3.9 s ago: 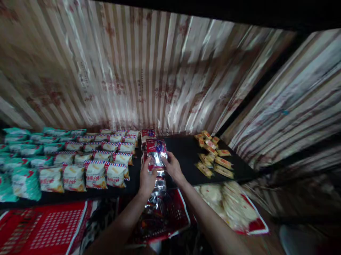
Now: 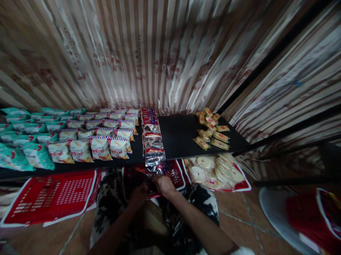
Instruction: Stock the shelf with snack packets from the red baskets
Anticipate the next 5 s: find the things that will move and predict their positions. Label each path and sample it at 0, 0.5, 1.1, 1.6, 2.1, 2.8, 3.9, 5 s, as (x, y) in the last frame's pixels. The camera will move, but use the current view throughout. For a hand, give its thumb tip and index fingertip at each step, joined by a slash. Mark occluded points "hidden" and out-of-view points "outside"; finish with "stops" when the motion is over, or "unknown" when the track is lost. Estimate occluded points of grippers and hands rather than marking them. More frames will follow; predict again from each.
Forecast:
red and silver snack packet: (152, 180) (152, 196) (157, 197) (162, 184) (155, 142) (154, 136) (152, 126) (148, 124)
left hand: (146, 190)/(149, 191) (143, 194)/(145, 191) (153, 198)/(154, 188) (160, 179)/(157, 167) (152, 138)/(150, 134) (151, 134)/(146, 128) (159, 130)/(156, 124) (156, 131)/(152, 125)
right hand: (155, 181)/(152, 183) (160, 193)/(161, 200) (167, 198)/(162, 194) (171, 176)/(166, 167) (161, 137)/(161, 134) (160, 135)/(160, 130) (164, 132)/(162, 131) (169, 134)/(162, 135)

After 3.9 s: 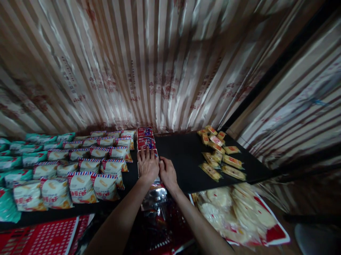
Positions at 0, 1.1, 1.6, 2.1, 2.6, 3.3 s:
red and silver snack packet: (148, 152) (143, 150) (142, 151) (142, 148) (140, 149) (139, 151)
left hand: (156, 157)/(152, 149) (153, 158)/(148, 150) (150, 160)/(146, 151) (152, 160)/(147, 150) (149, 160)/(145, 151) (147, 160)/(142, 151)
right hand: (162, 160)/(159, 157) (168, 163)/(160, 163) (164, 180)/(155, 176) (161, 137)/(156, 136) (154, 138)/(150, 137) (167, 176)/(157, 170)

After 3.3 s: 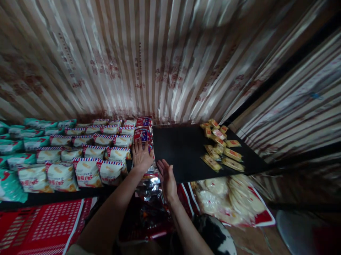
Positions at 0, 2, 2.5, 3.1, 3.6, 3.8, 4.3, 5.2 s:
red and silver snack packet: (143, 141) (142, 155) (142, 155) (142, 155) (142, 155) (142, 155) hidden hidden
red and silver snack packet: hidden hidden (164, 218) (170, 239) (172, 192) (161, 169) (150, 148) (145, 159)
right hand: (173, 165)/(162, 159) (156, 212)/(155, 207) (174, 228)/(170, 221) outside/(180, 246) (179, 210)/(176, 198) (164, 180)/(166, 172) (150, 152)/(153, 151) (152, 163)/(154, 153)

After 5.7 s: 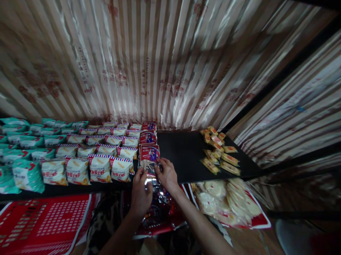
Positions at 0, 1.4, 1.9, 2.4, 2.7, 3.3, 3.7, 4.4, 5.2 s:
red and silver snack packet: hidden hidden (153, 206) (154, 216) (171, 217) (180, 191) (160, 157) (149, 146) (150, 146)
left hand: (148, 182)/(148, 171) (154, 221)/(155, 220) unknown
right hand: (158, 166)/(157, 159) (161, 202)/(157, 200) (159, 208)/(154, 208) (171, 222)/(165, 226) (185, 230)/(179, 225) (188, 201)/(184, 196) (165, 160)/(164, 163) (154, 146)/(154, 147) (157, 149)/(158, 144)

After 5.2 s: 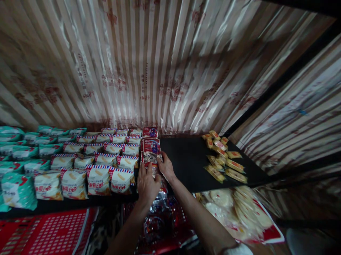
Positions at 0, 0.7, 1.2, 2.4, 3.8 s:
left hand: (155, 175)/(150, 164) (154, 174)/(146, 162) (152, 175)/(144, 163) (156, 248)/(161, 242) outside
right hand: (158, 157)/(160, 151) (158, 157)/(159, 149) (159, 158)/(163, 152) (163, 222)/(160, 223) outside

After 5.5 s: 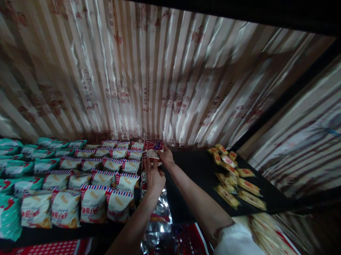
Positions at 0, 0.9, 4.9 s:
left hand: (159, 172)/(156, 159) (157, 173)/(154, 163) outside
right hand: (157, 151)/(158, 146) (148, 149)/(148, 146) outside

